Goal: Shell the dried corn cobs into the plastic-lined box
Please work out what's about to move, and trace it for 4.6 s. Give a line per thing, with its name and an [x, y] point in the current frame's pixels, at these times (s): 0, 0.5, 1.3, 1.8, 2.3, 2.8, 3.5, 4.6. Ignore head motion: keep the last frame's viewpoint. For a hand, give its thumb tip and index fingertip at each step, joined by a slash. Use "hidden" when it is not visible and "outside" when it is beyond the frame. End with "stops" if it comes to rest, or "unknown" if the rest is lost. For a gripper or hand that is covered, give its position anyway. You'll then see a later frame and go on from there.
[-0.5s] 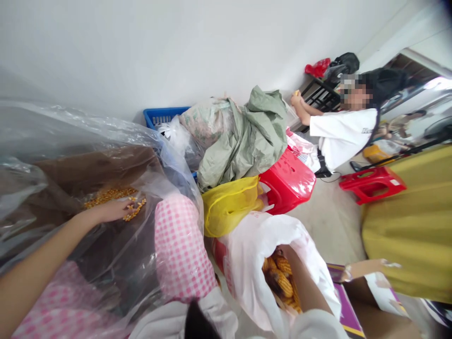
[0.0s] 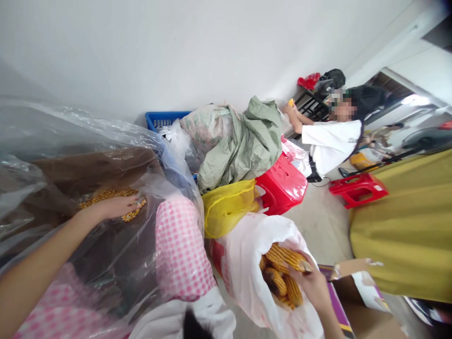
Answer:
yellow dried corn cob: [288, 258] [240, 234] [128, 172] [134, 171] [123, 170] [109, 181] [107, 191] [128, 163]
small green-handled pick tool: hidden hidden [153, 155] [156, 155] [149, 154] [142, 153] hidden hidden
left hand: [142, 204]/[142, 200] [140, 196]/[165, 185] [125, 189]/[115, 181] [135, 190]/[125, 181] [125, 180]/[122, 174] [89, 161]/[98, 175] [98, 164]/[105, 164] [101, 182]/[112, 164]
right hand: [289, 267]/[294, 253] [278, 227]/[266, 211] [135, 145]/[136, 150] [138, 148]/[142, 151] [139, 148]/[136, 147] [126, 151]/[122, 151] [110, 158]/[106, 155] [158, 149]/[148, 149]

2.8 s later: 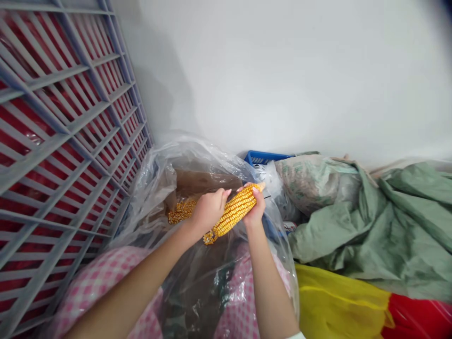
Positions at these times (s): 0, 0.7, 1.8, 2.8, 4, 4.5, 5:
yellow dried corn cob: [232, 214] [226, 222] [245, 199] [238, 197] [235, 199] [241, 200] [240, 203]
small green-handled pick tool: [266, 198] hidden hidden hidden hidden [246, 217] [247, 217]
left hand: [228, 193]/[225, 204] [232, 197]/[230, 194] [227, 213]/[236, 197] [233, 203]/[234, 179] [218, 185]/[225, 184] [228, 196]/[227, 181] [222, 189]/[227, 189]
right hand: [253, 190]/[247, 188] [239, 192]/[233, 186] [272, 193]/[261, 189] [245, 193]/[238, 197] unknown

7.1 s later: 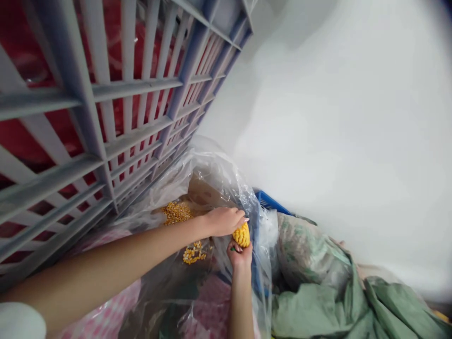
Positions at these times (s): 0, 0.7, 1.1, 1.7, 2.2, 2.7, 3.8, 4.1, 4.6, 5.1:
yellow dried corn cob: [242, 234] [239, 232] [235, 231] [236, 233] [236, 234] [241, 233] [237, 235] [235, 231] [229, 226] [231, 226]
small green-handled pick tool: [237, 249] [233, 245] [232, 244] [232, 247] [232, 251] [244, 262] [241, 267] [237, 260] [232, 252] [234, 251]
left hand: [246, 221]/[239, 220] [242, 227]/[242, 222] [238, 233]/[239, 222] [240, 223]/[237, 221] [240, 223]/[237, 219] [245, 212]/[240, 220] [227, 218]/[230, 219] [223, 210]/[226, 217] [220, 205]/[222, 213] [226, 206]/[227, 214]
right hand: [244, 237]/[242, 236] [242, 238]/[240, 238] [241, 238]/[238, 237] [246, 238]/[237, 237] [247, 237]/[240, 237] [257, 241]/[250, 242] [257, 244]/[246, 248] [255, 239]/[245, 244] [248, 234]/[240, 239] [249, 235]/[242, 239]

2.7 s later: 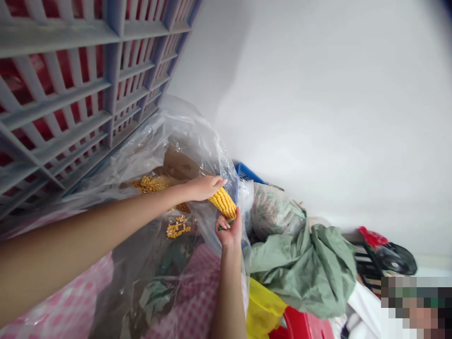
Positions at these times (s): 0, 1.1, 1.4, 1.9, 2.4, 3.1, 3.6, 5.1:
yellow dried corn cob: [222, 201] [219, 203] [216, 200] [210, 196] [212, 196] [215, 199] [215, 199] hidden
small green-handled pick tool: [224, 227] [221, 232] [218, 226] [212, 220] [215, 219] [215, 220] [215, 219] [217, 212]
left hand: [227, 181]/[221, 190] [207, 188]/[211, 189] [203, 181]/[206, 189] [200, 177]/[202, 185] [206, 178]/[207, 185] [212, 187]/[214, 185] [212, 189]/[214, 186] [169, 179]/[166, 184]
right hand: [236, 208]/[230, 210] [236, 210]/[226, 215] [234, 207]/[225, 211] [228, 203]/[221, 208] [229, 204]/[222, 208] [230, 205]/[222, 208] [228, 206]/[222, 209] [218, 197]/[216, 198]

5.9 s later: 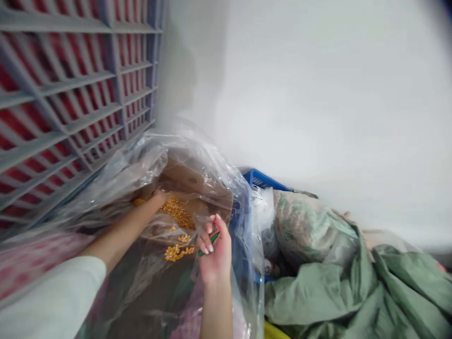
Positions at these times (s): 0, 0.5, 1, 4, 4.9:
yellow dried corn cob: [141, 202] [170, 204] [183, 205] hidden [181, 209]
small green-handled pick tool: [211, 241] [211, 228] [219, 230] [207, 215] [200, 218]
right hand: [216, 218]/[212, 221] [213, 212]/[207, 215] [223, 211]/[221, 212] [207, 213]/[208, 222] [196, 215]/[199, 223]

